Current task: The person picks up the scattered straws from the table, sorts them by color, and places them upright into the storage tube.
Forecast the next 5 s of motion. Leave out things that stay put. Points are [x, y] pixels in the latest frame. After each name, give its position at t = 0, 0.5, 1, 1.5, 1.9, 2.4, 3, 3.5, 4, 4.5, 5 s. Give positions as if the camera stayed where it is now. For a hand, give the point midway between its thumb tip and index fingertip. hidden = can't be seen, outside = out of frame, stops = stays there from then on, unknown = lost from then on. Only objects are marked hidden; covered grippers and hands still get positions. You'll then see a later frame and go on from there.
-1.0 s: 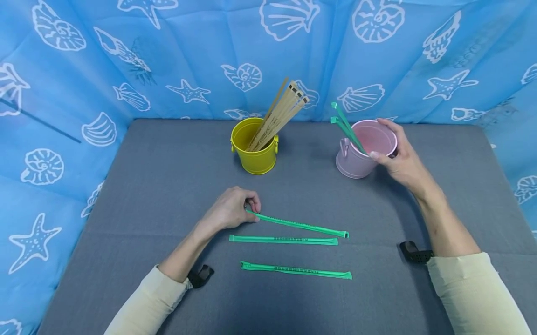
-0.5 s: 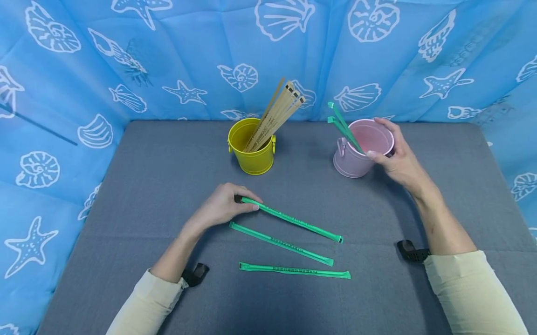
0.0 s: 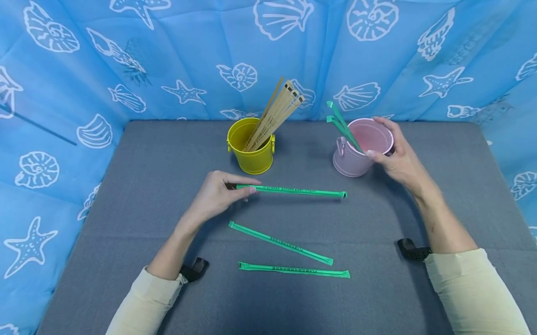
green wrapped straw: [289, 191] [291, 176] [297, 155] [299, 132] [305, 123] [323, 128] [338, 131] [344, 132] [343, 132] hidden hidden
left hand: [263, 187] [263, 166] [268, 139] [273, 119] [283, 110] [310, 117] [333, 123] [342, 127] [335, 131] [324, 163] [298, 200]

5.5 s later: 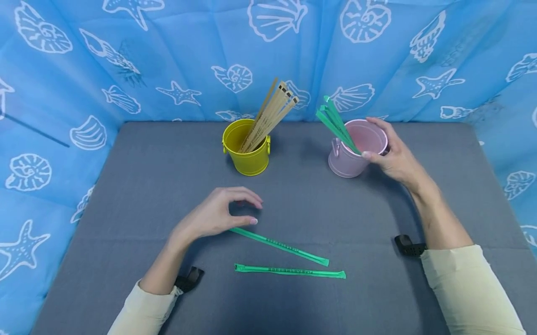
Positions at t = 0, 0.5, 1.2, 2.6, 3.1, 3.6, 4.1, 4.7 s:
green wrapped straw: [277, 244] [277, 244] [277, 244] [274, 231] [277, 196] [279, 169] [295, 143] [307, 124]
left hand: [265, 215] [247, 226] [247, 232] [250, 207] [252, 180] [255, 158] [273, 132] [291, 112]

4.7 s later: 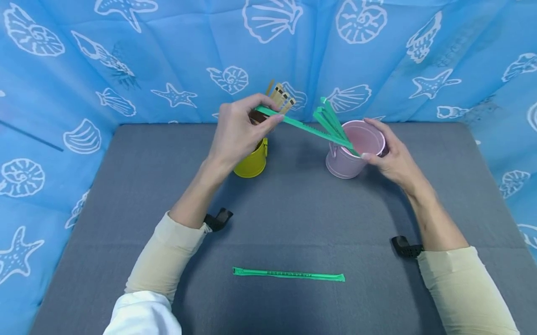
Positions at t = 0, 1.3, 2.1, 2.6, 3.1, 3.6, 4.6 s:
green wrapped straw: [304, 127] [329, 129] [337, 132] hidden hidden hidden hidden
left hand: [287, 114] [324, 109] [333, 120] [328, 142] [316, 174] [299, 199] [273, 250]

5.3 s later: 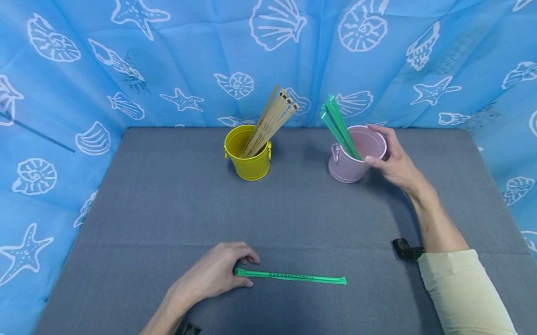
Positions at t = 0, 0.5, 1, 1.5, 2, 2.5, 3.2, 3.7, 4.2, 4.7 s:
green wrapped straw: [290, 276] [292, 277] [297, 276] [287, 278] [283, 238] [290, 193] [296, 155] [304, 137] [313, 132] [323, 133]
left hand: [262, 275] [260, 276] [263, 265] [266, 249] [264, 223] [265, 183] [272, 144] [282, 125] [296, 119] [311, 122]

